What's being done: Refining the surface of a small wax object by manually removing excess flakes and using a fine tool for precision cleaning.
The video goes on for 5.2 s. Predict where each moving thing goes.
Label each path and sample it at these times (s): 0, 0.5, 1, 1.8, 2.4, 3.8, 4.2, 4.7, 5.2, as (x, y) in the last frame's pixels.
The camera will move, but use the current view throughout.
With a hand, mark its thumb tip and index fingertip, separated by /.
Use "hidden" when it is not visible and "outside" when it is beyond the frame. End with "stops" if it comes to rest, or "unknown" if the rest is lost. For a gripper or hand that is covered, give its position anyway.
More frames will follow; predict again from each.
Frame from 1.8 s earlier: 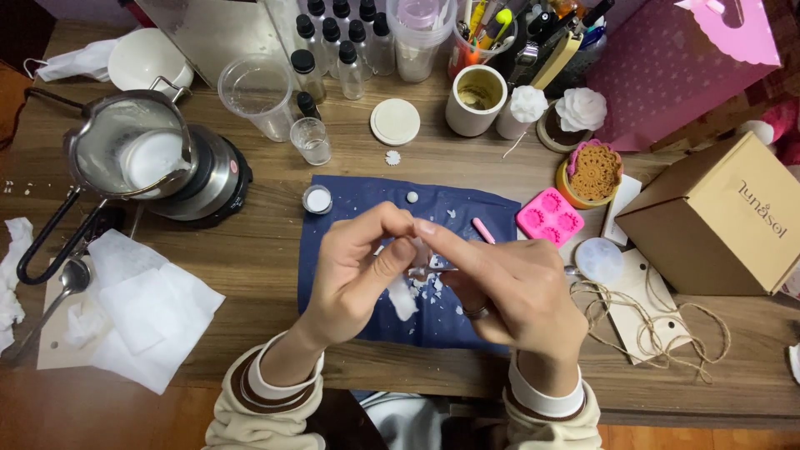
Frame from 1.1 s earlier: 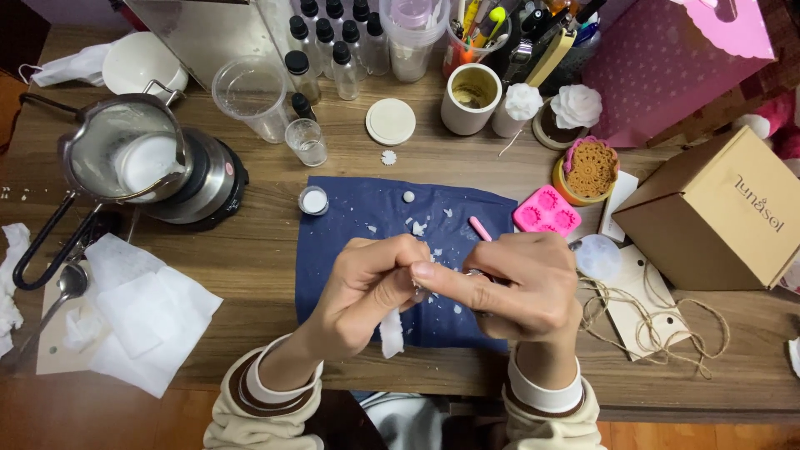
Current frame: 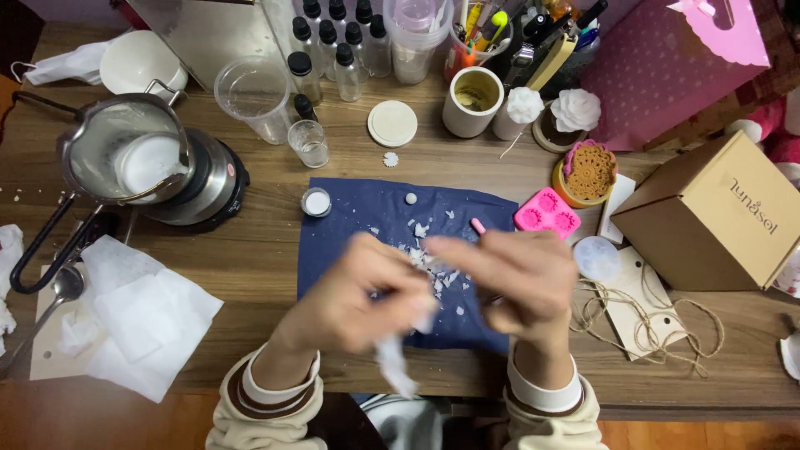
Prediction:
translucent white wax strip: (392, 354) (409, 282) (423, 293) (441, 341) (371, 323) (426, 291) (433, 295) (434, 291) (437, 299)
left hand: (432, 303)/(442, 317) (395, 228)/(403, 271) (409, 245)/(414, 280) (438, 286)/(433, 317) (400, 282)/(361, 296) (411, 240)/(413, 276) (414, 245)/(424, 274) (412, 246)/(423, 272) (404, 275)/(413, 285)
right hand: (486, 272)/(436, 248) (498, 251)/(443, 244) (467, 276)/(433, 230) (474, 283)/(431, 300) (452, 269)/(404, 250) (459, 268)/(422, 245) (463, 256)/(424, 250) (469, 262)/(441, 232) (458, 273)/(418, 263)

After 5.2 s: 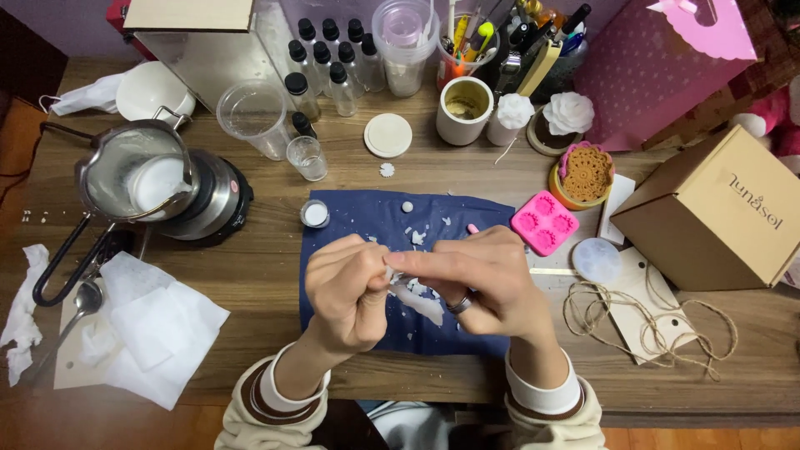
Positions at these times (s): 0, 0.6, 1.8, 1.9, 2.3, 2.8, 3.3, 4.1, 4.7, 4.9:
translucent white wax strip: (414, 297) (384, 312) (414, 335) (419, 331) (411, 300) (387, 281) (381, 266) hidden hidden hidden
thin metal sculpting tool: hidden hidden hidden hidden hidden (436, 246) (432, 248) (487, 213) (506, 201) (498, 195)
left hand: (378, 275)/(394, 286) (374, 259)/(388, 301) (401, 296)/(404, 315) (404, 298)/(405, 311) (379, 256)/(407, 273) (392, 225)/(410, 229) (395, 228)/(399, 225) (417, 260)/(425, 264) (403, 241)/(393, 247) (396, 226)/(389, 232)
right hand: (431, 272)/(392, 263) (479, 262)/(436, 256) (433, 283)/(398, 291) (436, 278)/(402, 288) (446, 262)/(410, 255) (431, 231)/(393, 212) (438, 241)/(404, 212) (460, 226)/(440, 210) (454, 205)/(461, 196) (450, 194)/(458, 185)

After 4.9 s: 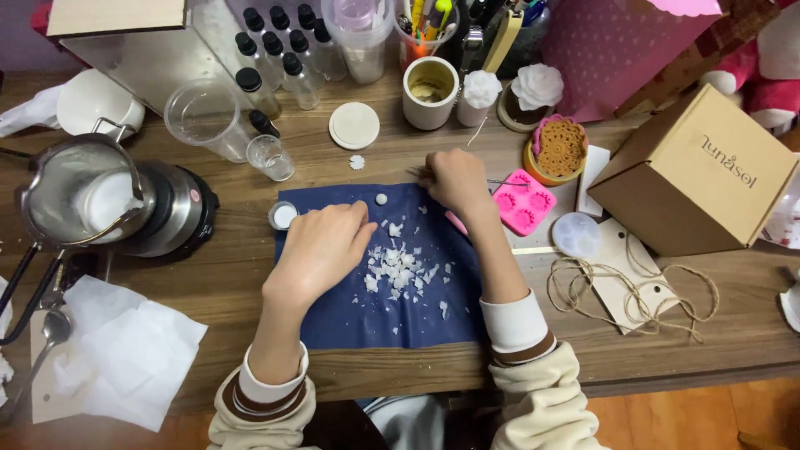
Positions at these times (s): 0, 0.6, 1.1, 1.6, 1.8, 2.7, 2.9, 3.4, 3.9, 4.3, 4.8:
translucent white wax strip: hidden hidden hidden (335, 252) (342, 244) (361, 242) (341, 225) (356, 254) (451, 344) (369, 275) (359, 264)
thin metal sculpting tool: (475, 179) (394, 219) (444, 226) (424, 260) (416, 254) (429, 235) (433, 229) (401, 262) (406, 273) (409, 281) (424, 304)
left hand: (367, 225)/(362, 231) (333, 177)/(349, 164) (340, 204)/(331, 246) (293, 175)/(351, 168) (292, 188)/(320, 173) (383, 249)/(380, 249) (343, 231)/(368, 226) (331, 252)/(370, 266) (451, 343)/(435, 355) (359, 276)/(365, 300) (346, 255)/(333, 290)
right hand: (426, 183)/(434, 172) (369, 228)/(379, 234) (396, 227)/(394, 232) (358, 272)/(355, 242) (353, 282)/(348, 224) (394, 239)/(386, 221) (411, 248)/(405, 176) (379, 262)/(392, 281) (412, 213)/(409, 244) (367, 287)/(382, 273) (367, 291)/(383, 304)

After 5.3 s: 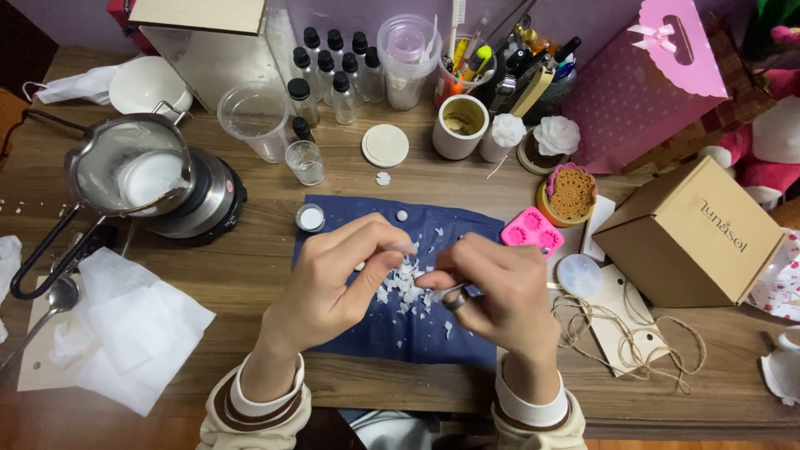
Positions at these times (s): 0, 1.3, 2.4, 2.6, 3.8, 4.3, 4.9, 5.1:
translucent white wax strip: (405, 247) hidden (400, 284) (407, 289) (434, 295) (408, 282) (414, 309) (414, 317)
thin metal sculpting tool: (466, 285) (497, 295) (451, 293) (446, 297) (486, 277) (444, 299) (460, 278) (465, 271)
left hand: (400, 242)/(415, 257) (397, 273)/(364, 305) (390, 283)/(387, 309) (398, 293)/(399, 313) (414, 302)/(422, 320) (402, 283)/(414, 310) (418, 309)/(405, 335) (418, 313)/(396, 344)
right hand: (423, 270)/(433, 275) (450, 278)/(446, 272) (438, 287)/(411, 270) (461, 283)/(413, 269) (497, 277)/(483, 247) (458, 287)/(414, 277) (476, 299)/(421, 301) (475, 299)/(419, 309)

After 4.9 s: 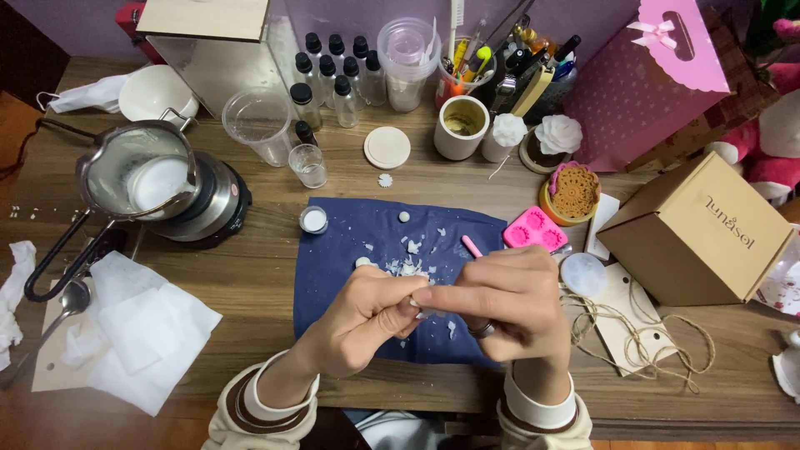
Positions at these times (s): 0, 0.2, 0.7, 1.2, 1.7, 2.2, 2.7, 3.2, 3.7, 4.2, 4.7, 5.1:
translucent white wax strip: (414, 304) (414, 311) (410, 276) (406, 244) (415, 283) (415, 269) (415, 254) (412, 274) (420, 292) (417, 276) (415, 258) (425, 298)
thin metal sculpting tool: (459, 273) (464, 266) (476, 250) (463, 246) hidden hidden hidden (452, 285) (494, 263) (457, 271) (456, 269) (485, 270)
left hand: (417, 304)/(406, 330) (417, 307)/(397, 338) (443, 321)/(437, 341) (403, 246)/(414, 260) (412, 276)/(423, 304) (444, 337)/(415, 353) (411, 259)/(425, 278) (404, 265)/(428, 296) (414, 270)/(410, 318) (432, 287)/(427, 331) (407, 261)/(424, 293) (419, 296)/(385, 329)
right hand: (476, 293)/(421, 296) (474, 293)/(419, 303) (481, 251)/(465, 232) (471, 240)/(439, 212) (456, 270)/(413, 272) (502, 272)/(449, 254) (479, 255)/(427, 246) (452, 277)/(412, 257) (463, 279)/(416, 280) (483, 265)/(438, 257) (475, 259)/(429, 238) (460, 280)/(413, 275)

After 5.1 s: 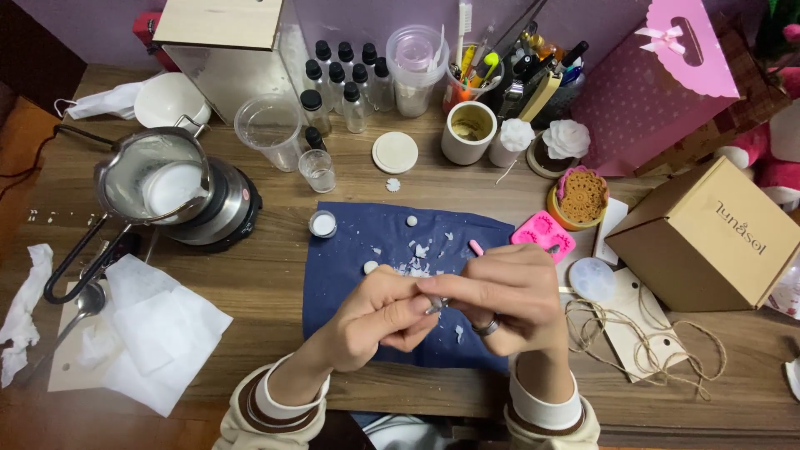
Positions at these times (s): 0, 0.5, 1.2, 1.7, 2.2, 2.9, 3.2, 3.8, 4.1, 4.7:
translucent white wax strip: (434, 304) (435, 304) (426, 291) (439, 325) (441, 313) (431, 255) (426, 251) (433, 273) (436, 285) (430, 284)
thin metal sculpting tool: (494, 276) (471, 287) (440, 301) hidden hidden hidden (459, 264) (461, 283) (452, 289) hidden
left hand: (428, 302)/(394, 334) (429, 306)/(390, 336) (416, 293)/(406, 324) (436, 321)/(420, 343) (442, 310)/(430, 337) (423, 255)/(433, 261) (418, 245)/(429, 258) (428, 265)/(435, 285) (430, 273)/(439, 283) (427, 282)/(428, 297)
right hand: (469, 286)/(422, 281) (472, 293)/(421, 283) (448, 292)/(423, 265) (473, 303)/(434, 308) (480, 293)/(442, 293) (487, 252)/(453, 234) (463, 267)/(441, 227) (463, 282)/(433, 258) (454, 290)/(424, 268) (473, 272)/(426, 273)

